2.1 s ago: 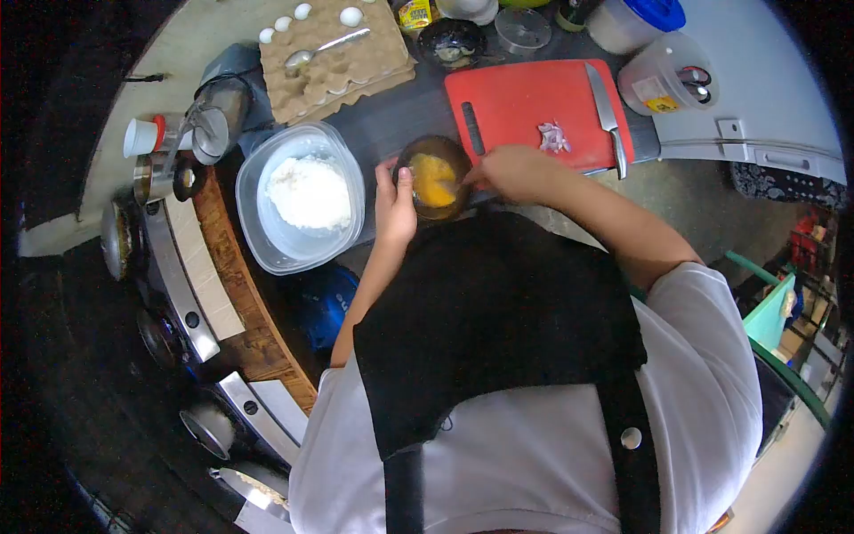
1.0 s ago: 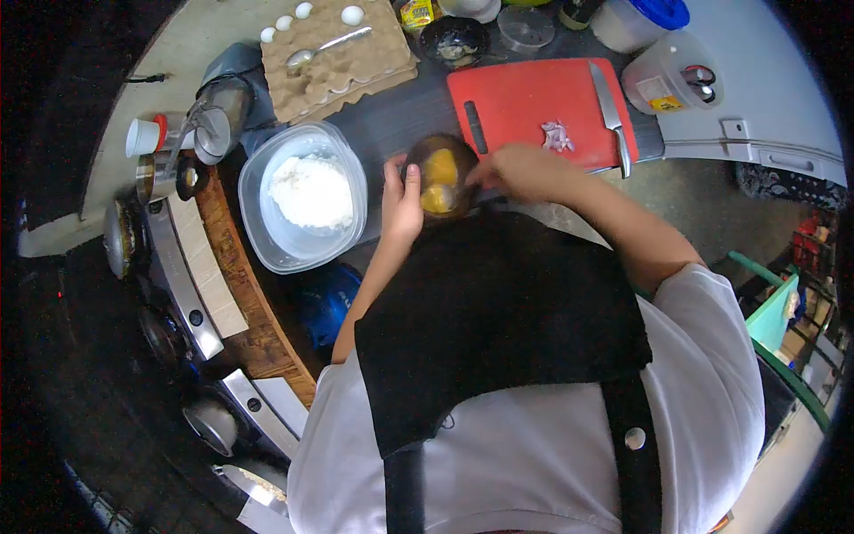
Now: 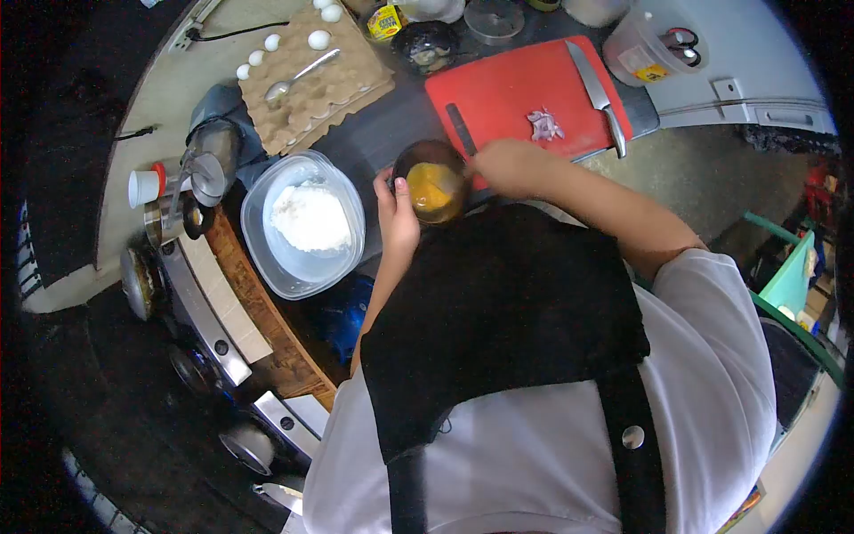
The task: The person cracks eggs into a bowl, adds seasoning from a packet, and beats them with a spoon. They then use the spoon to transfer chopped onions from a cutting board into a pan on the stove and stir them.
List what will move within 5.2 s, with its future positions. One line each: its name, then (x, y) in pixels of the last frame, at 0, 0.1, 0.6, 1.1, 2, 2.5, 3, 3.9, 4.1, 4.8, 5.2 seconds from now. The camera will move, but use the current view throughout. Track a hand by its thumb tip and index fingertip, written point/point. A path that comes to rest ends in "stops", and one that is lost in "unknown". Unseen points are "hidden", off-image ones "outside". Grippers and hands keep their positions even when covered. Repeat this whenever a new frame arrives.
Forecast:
small dark bowl of eggs: (431, 182) (431, 183) (427, 181) (427, 177) (410, 171) (426, 174) (458, 160) (449, 172) (438, 178) (395, 205) (396, 200)
metal spoon: (456, 174) (452, 192) (451, 169) (446, 180) (438, 175) (445, 191) (488, 156) (476, 182) (470, 191) (423, 199) (419, 208)
left hand: (399, 172)/(393, 166) (398, 172)/(393, 167) (394, 171)/(390, 165) (390, 170)/(386, 163) (379, 172)/(366, 171) (391, 176)/(378, 176) (421, 162)/(407, 158) (417, 169)/(403, 165) (406, 175)/(393, 171) (363, 198)/(357, 188) (361, 193)/(355, 181)
right hand: (485, 168)/(468, 162) (485, 180)/(465, 177) (487, 173)/(468, 169) (485, 169)/(463, 170) (455, 163)/(440, 162) (475, 161)/(454, 162) (523, 144)/(503, 146) (503, 167)/(489, 164) (493, 171)/(478, 168) (449, 194)/(442, 186) (443, 204)/(434, 196)

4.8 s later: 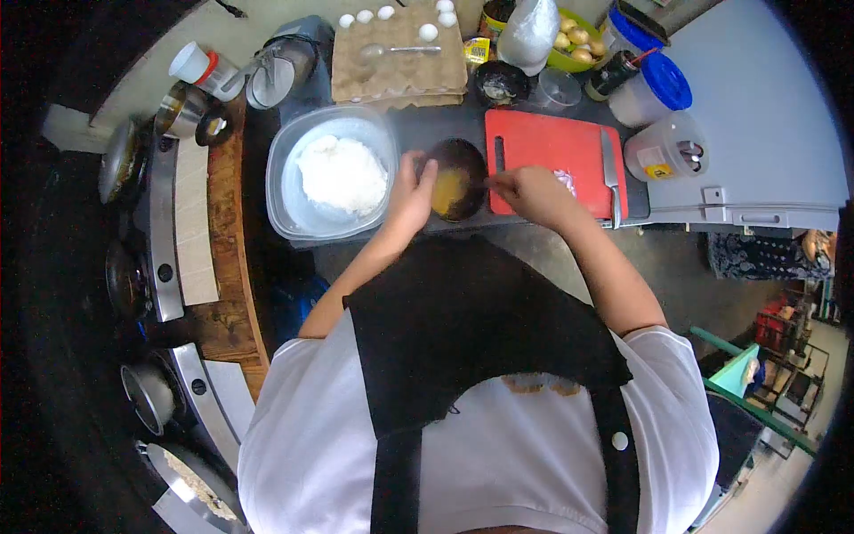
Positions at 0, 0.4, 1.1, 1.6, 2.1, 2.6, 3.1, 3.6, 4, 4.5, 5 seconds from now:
small dark bowl of eggs: (454, 179) (454, 176) (466, 173) (467, 173) (471, 170) (478, 168) (486, 168) (501, 172) (510, 178) (495, 174) (466, 177)
metal spoon: (478, 186) (475, 189) (495, 174) (485, 191) (499, 161) (507, 170) (514, 185) (521, 185) (537, 191) (515, 189) (487, 179)
left hand: (434, 158)/(424, 152) (433, 155)/(423, 147) (445, 152)/(435, 145) (446, 152)/(433, 144) (445, 148)/(435, 146) (451, 148)/(443, 144) (461, 147)/(447, 143) (475, 155)/(462, 152) (485, 161)/(474, 156) (468, 152)/(461, 148) (438, 155)/(433, 147)
right hand: (504, 188)/(496, 182) (499, 192)/(489, 185) (514, 185)/(504, 177) (510, 185)/(500, 179) (517, 175)/(508, 168) (530, 175)/(519, 171) (536, 177)/(517, 172) (552, 180)/(534, 175) (563, 187)/(545, 181) (549, 182)/(528, 173) (519, 189)/(499, 177)

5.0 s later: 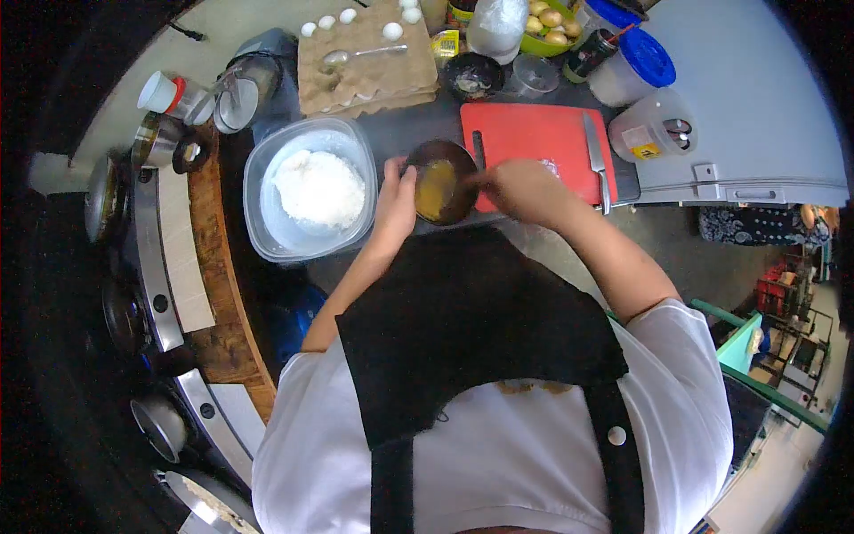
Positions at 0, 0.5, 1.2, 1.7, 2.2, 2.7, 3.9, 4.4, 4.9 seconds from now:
small dark bowl of eggs: (442, 182) (449, 180) (531, 169) (547, 169) (544, 174) (542, 174) (520, 167) (507, 155) (497, 140)
metal spoon: (463, 183) (471, 166) (559, 163) (586, 179) (577, 192) (574, 192) (548, 167) (544, 154) (551, 147)
left hand: (410, 162)/(405, 153) (418, 162)/(413, 154) (514, 151)/(504, 147) (531, 154)/(519, 149) (530, 156)/(516, 152) (528, 154)/(516, 150) (503, 143)/(493, 139) (482, 131)/(480, 132) (469, 118)/(478, 123)
right hand: (498, 190)/(476, 178) (506, 189)/(488, 180) (590, 177)/(566, 168) (605, 187)/(586, 179) (604, 188)/(584, 181) (604, 185)/(583, 178) (576, 177)/(559, 168) (578, 180)/(560, 160) (576, 184)/(575, 158)

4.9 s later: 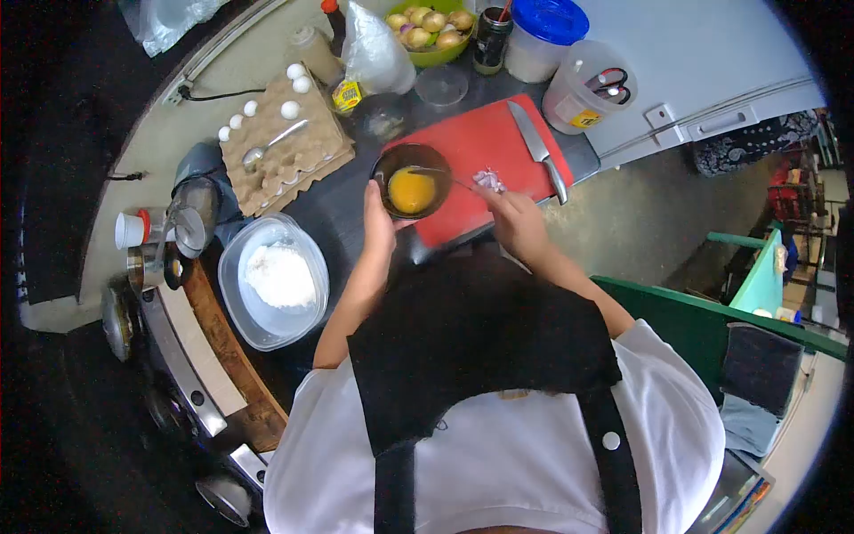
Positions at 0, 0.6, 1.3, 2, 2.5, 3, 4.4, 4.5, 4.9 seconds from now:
small dark bowl of eggs: (412, 182) (410, 174) (406, 169) stops
metal spoon: (451, 179) (461, 168) (468, 166) (522, 171) (538, 182) (522, 185) (514, 168) (502, 174) (336, 317)
chopped red onion: (488, 180) (488, 180) (488, 180) (488, 180) (488, 180) (496, 182) (482, 176) (469, 185) (331, 317)
left hand: (371, 178)/(388, 173) (372, 170)/(390, 166) (372, 170)/(391, 167) (383, 178)/(378, 179) (490, 194)/(484, 169) (493, 190)/(489, 168) (434, 173)/(440, 163) (408, 191)/(432, 172) (295, 340)/(301, 303)
right hand: (493, 204)/(479, 180) (498, 188)/(484, 172) (506, 184)/(493, 166) (543, 190)/(537, 180) (561, 195)/(555, 185) (540, 187)/(531, 182) (540, 157)/(523, 156) (529, 161)/(511, 162) (342, 288)/(333, 296)

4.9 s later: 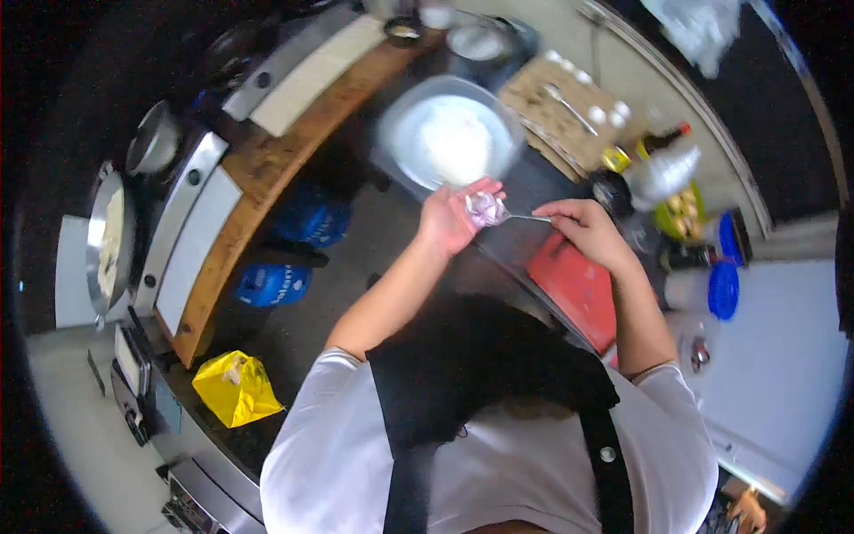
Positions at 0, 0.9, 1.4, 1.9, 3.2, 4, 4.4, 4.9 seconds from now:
metal spoon: (518, 216) (228, 37) (222, 30) (264, 33) (621, 324) (600, 324) (610, 345) (605, 336)
chopped red onion: (486, 208) (230, 46) (228, 62) stops
left hand: (445, 176)/(489, 176) (194, 120)/(209, 109) (205, 157)/(214, 149) (229, 167)/(241, 162) (588, 296)/(599, 285) (596, 290)/(606, 289) (593, 295)/(598, 293) (588, 311)/(596, 307)
right hand: (554, 218)/(538, 210) (234, 27)/(234, 31) (229, 22)/(233, 24) (284, 32)/(278, 33) (616, 343)/(620, 334) (600, 344)/(601, 336) (605, 363)/(610, 355) (604, 354)/(607, 345)

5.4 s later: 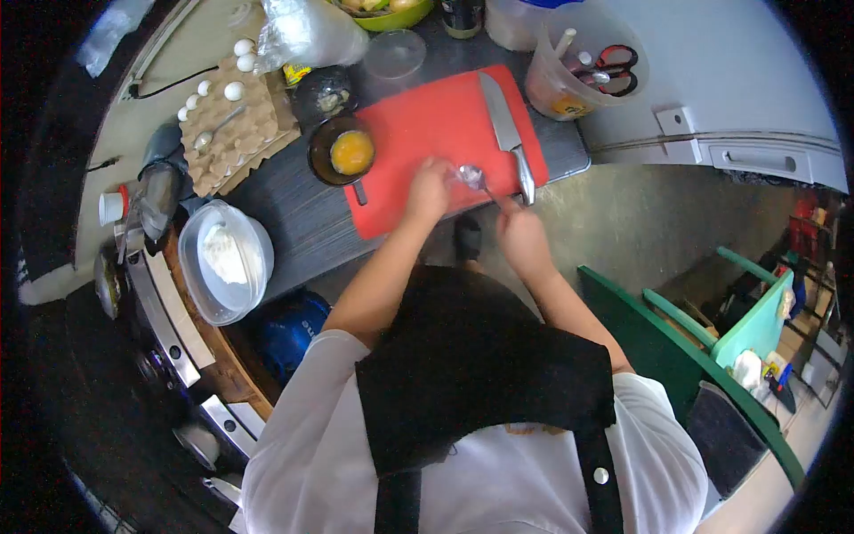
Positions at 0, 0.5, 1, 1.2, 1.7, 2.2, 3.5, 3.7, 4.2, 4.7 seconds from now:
metal spoon: (483, 187) (461, 191) (253, 335) (226, 379) (137, 395) (143, 378) (141, 375) (145, 383) (141, 367) (139, 366)
left hand: (449, 175)/(450, 167) (412, 177)/(407, 166) (231, 360)/(209, 355) (212, 403)/(192, 401) (186, 416)/(182, 419) (159, 387)/(162, 379) (165, 390)/(168, 386) unknown
right hand: (504, 213)/(500, 192) (494, 202)/(485, 189) (259, 334)/(253, 328) (223, 377)/(224, 376) (136, 388)/(134, 389) (138, 367)/(136, 369) (138, 369)/(139, 368) (139, 377)/(141, 378) (135, 361)/(137, 358) (135, 361)/(137, 358)

